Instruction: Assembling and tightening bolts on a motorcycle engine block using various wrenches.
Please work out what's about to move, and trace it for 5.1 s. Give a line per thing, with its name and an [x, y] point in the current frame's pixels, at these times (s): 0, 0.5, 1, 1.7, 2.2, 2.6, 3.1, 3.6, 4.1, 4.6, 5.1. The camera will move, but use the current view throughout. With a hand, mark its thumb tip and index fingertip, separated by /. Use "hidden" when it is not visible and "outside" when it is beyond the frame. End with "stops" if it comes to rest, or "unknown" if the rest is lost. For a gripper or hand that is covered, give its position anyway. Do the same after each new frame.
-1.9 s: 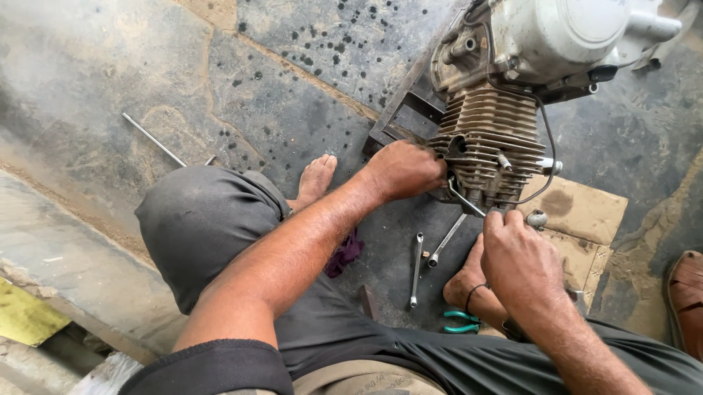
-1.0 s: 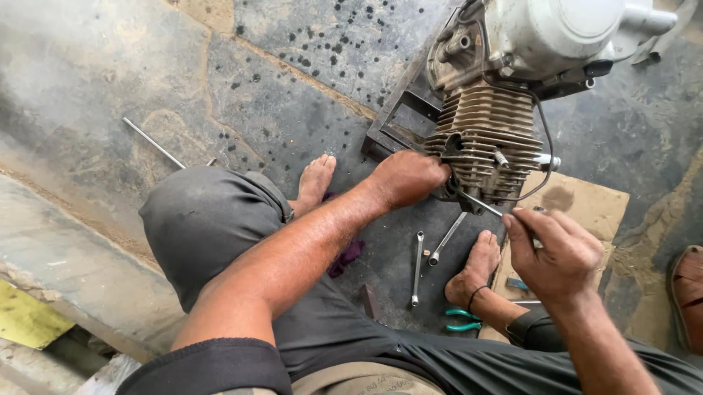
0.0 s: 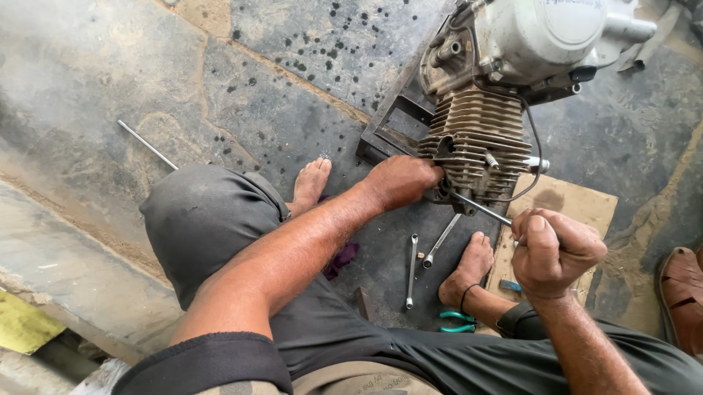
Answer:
long silver ring spanner: [503, 219] [483, 193] [470, 200] [490, 217] [488, 216] [490, 218] [484, 220] [488, 222] [479, 220] [467, 258] [470, 245]
left hand: [423, 179]/[430, 179] [434, 182]/[434, 179] [425, 183]/[429, 181] [429, 184]/[428, 181] [428, 182]/[427, 179] [429, 183]/[427, 180] [426, 183]/[424, 180] [427, 181]/[427, 181] [419, 200]/[417, 184] [430, 243]/[424, 230] [502, 241]/[487, 230]
right hand: [541, 219]/[519, 230] [469, 163]/[488, 197] [463, 194]/[472, 192] [474, 215]/[499, 230] [473, 213]/[498, 230] [473, 214]/[497, 232] [471, 215]/[493, 233] [476, 218]/[496, 238] [494, 240]/[494, 242] [464, 273]/[473, 266] [466, 236]/[473, 239]

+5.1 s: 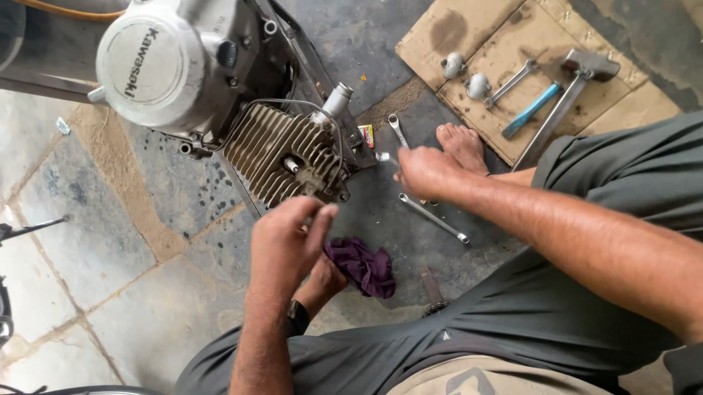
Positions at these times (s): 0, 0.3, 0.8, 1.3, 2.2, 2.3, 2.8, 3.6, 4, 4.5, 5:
long silver ring spanner: [412, 176] [390, 199] [410, 166] [380, 108] [373, 97] [363, 99] [371, 85] [331, 128] hidden hidden hidden
left hand: [339, 216]/[325, 223] [310, 186]/[263, 151] [329, 199]/[275, 153] [329, 203]/[277, 157] [333, 203]/[284, 158] [332, 204]/[283, 158] [335, 224]/[293, 158] [334, 216]/[297, 156] stops
right hand: [397, 178]/[409, 168] [369, 185]/[369, 178] [386, 172]/[388, 172] [374, 139]/[378, 144] [370, 141]/[377, 139] [363, 139]/[373, 141] [383, 99]/[393, 93] [343, 155]/[344, 150] [343, 190]/[348, 188] [358, 102]/[363, 106] [371, 104]/[383, 110]

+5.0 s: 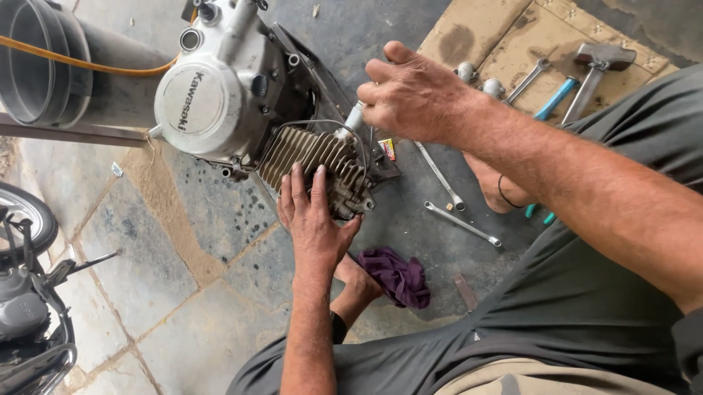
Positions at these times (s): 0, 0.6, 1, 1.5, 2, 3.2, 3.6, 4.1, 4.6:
long silver ring spanner: hidden [379, 109] [380, 107] [379, 105] [374, 106] [321, 113] [349, 115] [369, 116] [355, 118]
left hand: [359, 220]/[322, 169] [361, 218]/[324, 170] [359, 218]/[323, 173] [357, 219]/[320, 176] [339, 228]/[277, 206] [319, 217]/[329, 213] [330, 205]/[333, 202] [326, 209]/[329, 208] [325, 207]/[328, 207]
right hand: [381, 114]/[393, 118] [387, 137]/[402, 121] [388, 142]/[402, 125] [385, 147]/[396, 122] [381, 85]/[394, 87] [307, 125]/[338, 92] [344, 40]/[361, 65] [364, 146]/[371, 153] [363, 147]/[365, 154]

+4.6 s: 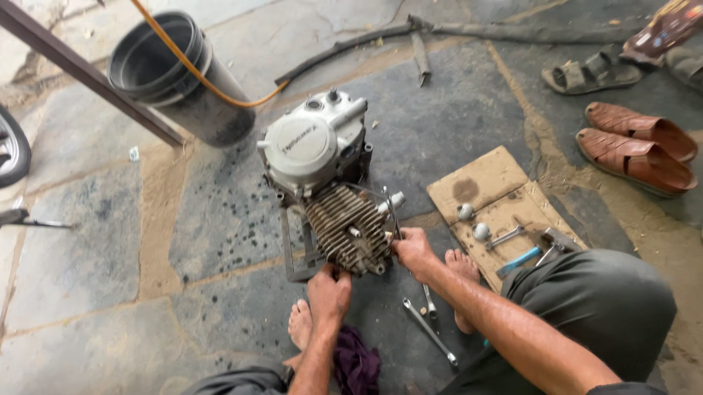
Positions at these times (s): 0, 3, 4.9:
long silver ring spanner: [393, 217] [464, 144] [442, 152]
right hand: [388, 241]/[387, 246] [442, 141]/[429, 157] [426, 127]/[409, 147]

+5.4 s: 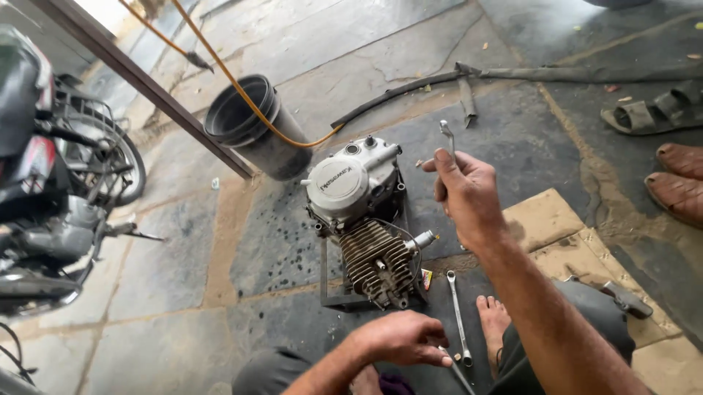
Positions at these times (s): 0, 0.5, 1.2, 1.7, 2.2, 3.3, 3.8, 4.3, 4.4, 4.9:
long silver ring spanner: [453, 170] [407, 193] [372, 249] [385, 212] [408, 222] [406, 228] [407, 235] [434, 233] [428, 233] [393, 210]
left hand: [448, 364]/[441, 343] [301, 218]/[311, 216] [312, 219]/[309, 220] [301, 204]/[302, 203] [316, 222]/[312, 225] [321, 227]/[314, 225] [326, 231]/[315, 226] [331, 236]/[312, 225] stops
right hand: [441, 151]/[428, 169] [398, 164]/[391, 192] [365, 234]/[360, 234] [380, 205]/[378, 205] [405, 193]/[404, 202] [392, 197]/[383, 204] [394, 236]/[394, 222] [409, 239]/[404, 234] [405, 238]/[400, 233] [400, 200]/[398, 199]

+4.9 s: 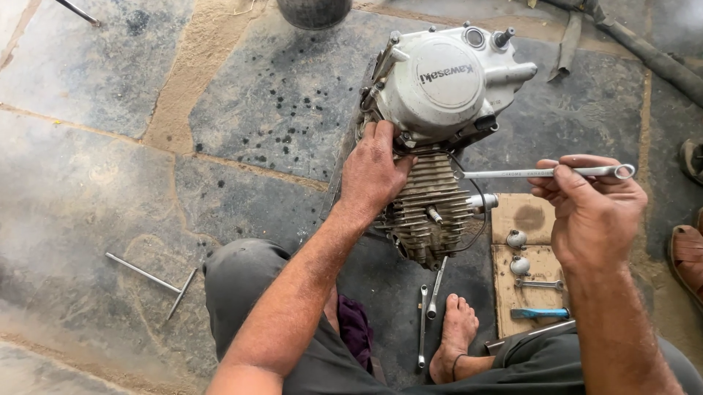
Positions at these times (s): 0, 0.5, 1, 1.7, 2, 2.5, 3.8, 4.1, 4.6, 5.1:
long silver ring spanner: [544, 172] [517, 167] [506, 167] [493, 163] [487, 162] [470, 163] [435, 173] [434, 171] [431, 177] [429, 179]
left hand: [414, 160]/[394, 133] [414, 159]/[394, 132] [415, 158]/[394, 132] [413, 158]/[393, 132] [412, 160]/[393, 132] [427, 163]/[418, 141] [380, 181]/[378, 180] [393, 179]/[382, 180] [400, 183]/[391, 178] [380, 185]/[380, 182]
right hand: [564, 165]/[564, 162] [569, 156]/[556, 160] [526, 160]/[520, 160] [497, 155]/[496, 157] [486, 160]/[486, 160] [471, 161]/[471, 160] [466, 167]/[469, 156] [469, 165]/[472, 160] [474, 179]/[471, 168] [472, 178]/[467, 172]

